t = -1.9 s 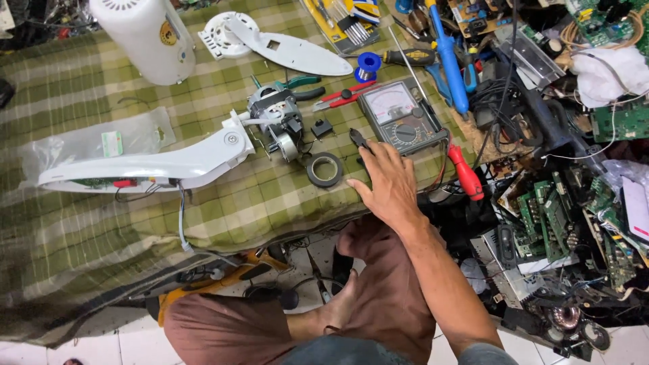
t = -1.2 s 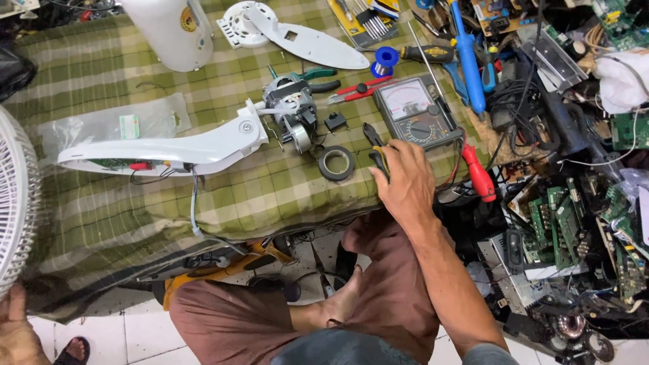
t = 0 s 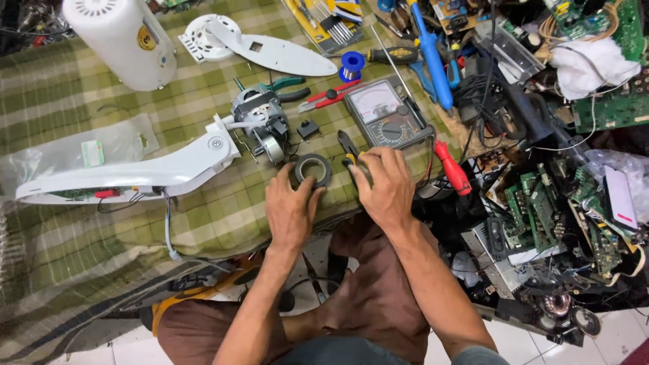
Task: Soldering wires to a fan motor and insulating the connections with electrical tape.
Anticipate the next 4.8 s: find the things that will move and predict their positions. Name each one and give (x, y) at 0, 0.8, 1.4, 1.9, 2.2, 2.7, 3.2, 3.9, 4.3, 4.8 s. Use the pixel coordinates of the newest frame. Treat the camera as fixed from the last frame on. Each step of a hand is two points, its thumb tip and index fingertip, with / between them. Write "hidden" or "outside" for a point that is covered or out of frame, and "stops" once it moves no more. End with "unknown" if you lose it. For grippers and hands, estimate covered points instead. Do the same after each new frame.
black electrical tape roll: (313, 170) (319, 191) (312, 191) (306, 184) (306, 181) (307, 188) (310, 185) (308, 188) (297, 191) (307, 189)
yellow and black cutting pliers: (353, 156) (353, 156) (353, 156) (356, 160) (396, 170) (357, 217) (349, 189) (345, 184) (365, 164) (364, 143)
short piece of black tape: hidden hidden hidden hidden hidden hidden hidden hidden (305, 174) (331, 175)
left hand: (324, 185)/(313, 179) (303, 188)/(313, 165) (292, 167)/(302, 160) (295, 162)/(303, 159) (298, 159)/(307, 157) (305, 162)/(311, 163) (312, 160)/(316, 159) (315, 159)/(320, 159) (297, 175)/(304, 170) (321, 179)/(327, 170)
right hand: (352, 166)/(358, 161) (333, 174)/(326, 164) (329, 179)/(326, 168) (357, 181)/(372, 181) (393, 190)/(388, 202) (347, 239)/(351, 247) (351, 209)/(359, 197) (350, 200)/(369, 198) (364, 181)/(380, 177) (325, 198)/(323, 188)

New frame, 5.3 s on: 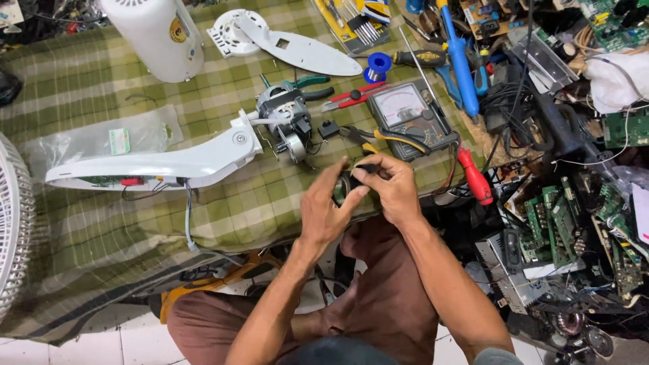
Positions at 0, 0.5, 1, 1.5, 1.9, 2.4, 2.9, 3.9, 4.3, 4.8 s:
black electrical tape roll: (342, 188) (341, 191) (390, 116) (344, 109) stops
short piece of black tape: (362, 168) (388, 131) (421, 84) (325, 125) (329, 124) (328, 126) (329, 131) (325, 134) stops
left hand: (362, 186)/(344, 155) (352, 184)/(353, 176) (403, 122)/(391, 83) (318, 156)/(311, 148) (315, 141)/(317, 148) (319, 144)/(319, 149) (318, 145)/(316, 150) (319, 142)/(318, 147) (321, 139)/(319, 146) (321, 137)/(320, 142)
right hand: (353, 172)/(355, 166) (411, 104)/(412, 102) (418, 90)/(425, 74) (328, 139)/(324, 114) (332, 140)/(331, 115) (332, 141)/(331, 116) (335, 134)/(333, 128) (329, 140)/(324, 135) (328, 142)/(325, 131) (332, 137)/(341, 134)

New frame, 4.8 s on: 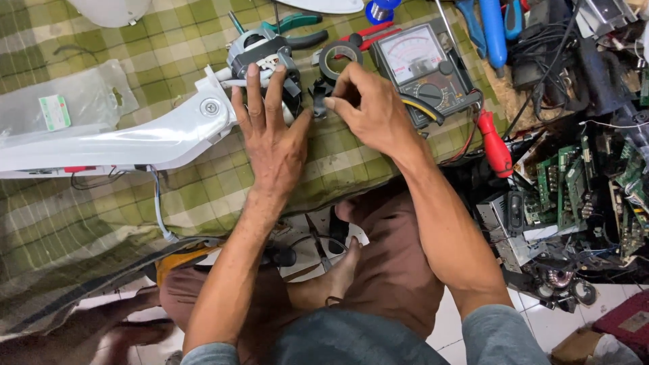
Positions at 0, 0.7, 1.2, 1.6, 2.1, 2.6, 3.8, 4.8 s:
short piece of black tape: (319, 103) hidden hidden (319, 120) (318, 119) (314, 112) (316, 125) hidden
left hand: (313, 104)/(312, 111) (311, 104)/(310, 114) (310, 110)/(312, 113) (311, 113)/(310, 120) (312, 111)/(313, 116) (304, 114)/(302, 124) (307, 112)/(305, 120) (303, 113)/(301, 124)
right hand: (327, 103)/(338, 98) (324, 115)/(328, 110) (321, 118)/(332, 120) (332, 108)/(323, 103) (324, 110)/(320, 110) (324, 105)/(331, 98) (324, 113)/(317, 116) (325, 110)/(324, 117)

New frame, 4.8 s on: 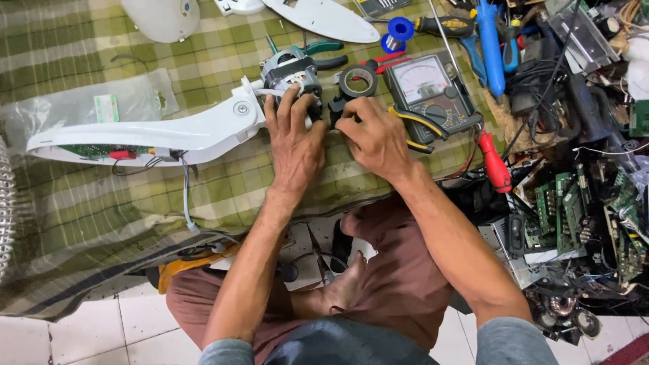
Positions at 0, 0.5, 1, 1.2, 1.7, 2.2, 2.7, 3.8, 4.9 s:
right hand: (343, 118)/(342, 124) (340, 126)/(347, 127) (349, 122)/(340, 124) (338, 127)/(335, 130) (338, 117)/(345, 107) (341, 117)/(340, 123) (338, 127)/(341, 127) (337, 121)/(336, 128) (344, 126)/(344, 127)

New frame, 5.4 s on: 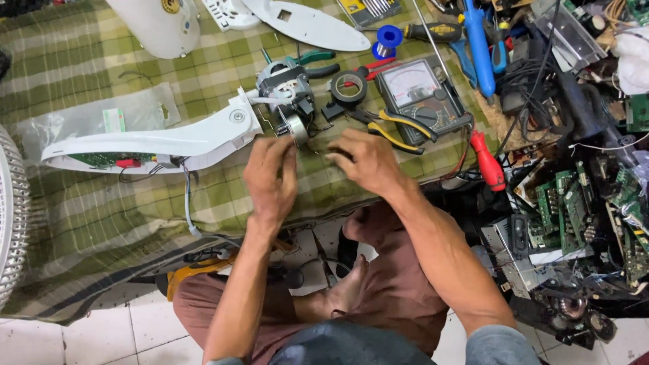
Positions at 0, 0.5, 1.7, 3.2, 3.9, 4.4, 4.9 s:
black electrical tape roll: (348, 88) (348, 88) (327, 147) (328, 164) (307, 172) (293, 176) (288, 179)
yellow and black cutting pliers: (385, 124) (385, 124) (385, 124) (385, 124) (385, 124) (394, 111) (345, 170)
left hand: (294, 149)/(296, 140) (308, 159)/(311, 157) (333, 165)/(322, 149) (350, 177)/(331, 165) (310, 170)/(311, 171) (281, 149)/(293, 154) (269, 153)/(283, 157)
right hand: (328, 156)/(331, 151) (354, 116)/(355, 107) (340, 162)/(338, 136) (340, 152)/(337, 153) (358, 140)/(362, 128) (392, 126)/(399, 123) (340, 191)/(364, 184)

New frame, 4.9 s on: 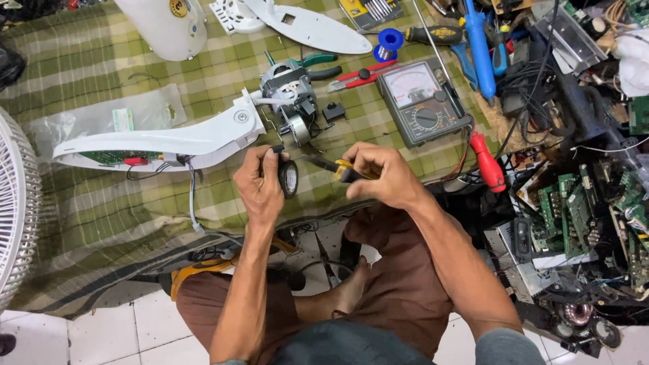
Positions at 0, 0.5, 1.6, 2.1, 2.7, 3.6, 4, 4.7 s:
black electrical tape roll: (288, 178) (289, 181) (292, 187) (308, 181) (332, 173) (387, 126) (374, 120) (374, 120)
yellow and black cutting pliers: (343, 169) (333, 166) (335, 176) (378, 132) stops
short piece of black tape: hidden hidden (296, 161) (329, 161) (348, 160) (407, 114) (322, 143) (334, 118)
left hand: (269, 152)/(283, 157) (273, 155)/(284, 159) (285, 164)/(289, 167) (319, 162)/(322, 157) (342, 166)/(331, 138) (381, 148)/(377, 124) (296, 163)/(301, 156) (320, 146)/(323, 146)
right hand: (339, 191)/(362, 184) (344, 184)/(346, 172) (343, 184)/(351, 179) (343, 166)/(346, 146) (341, 165)/(338, 160) (403, 112)/(405, 103) (324, 156)/(317, 130) (337, 136)/(335, 116)

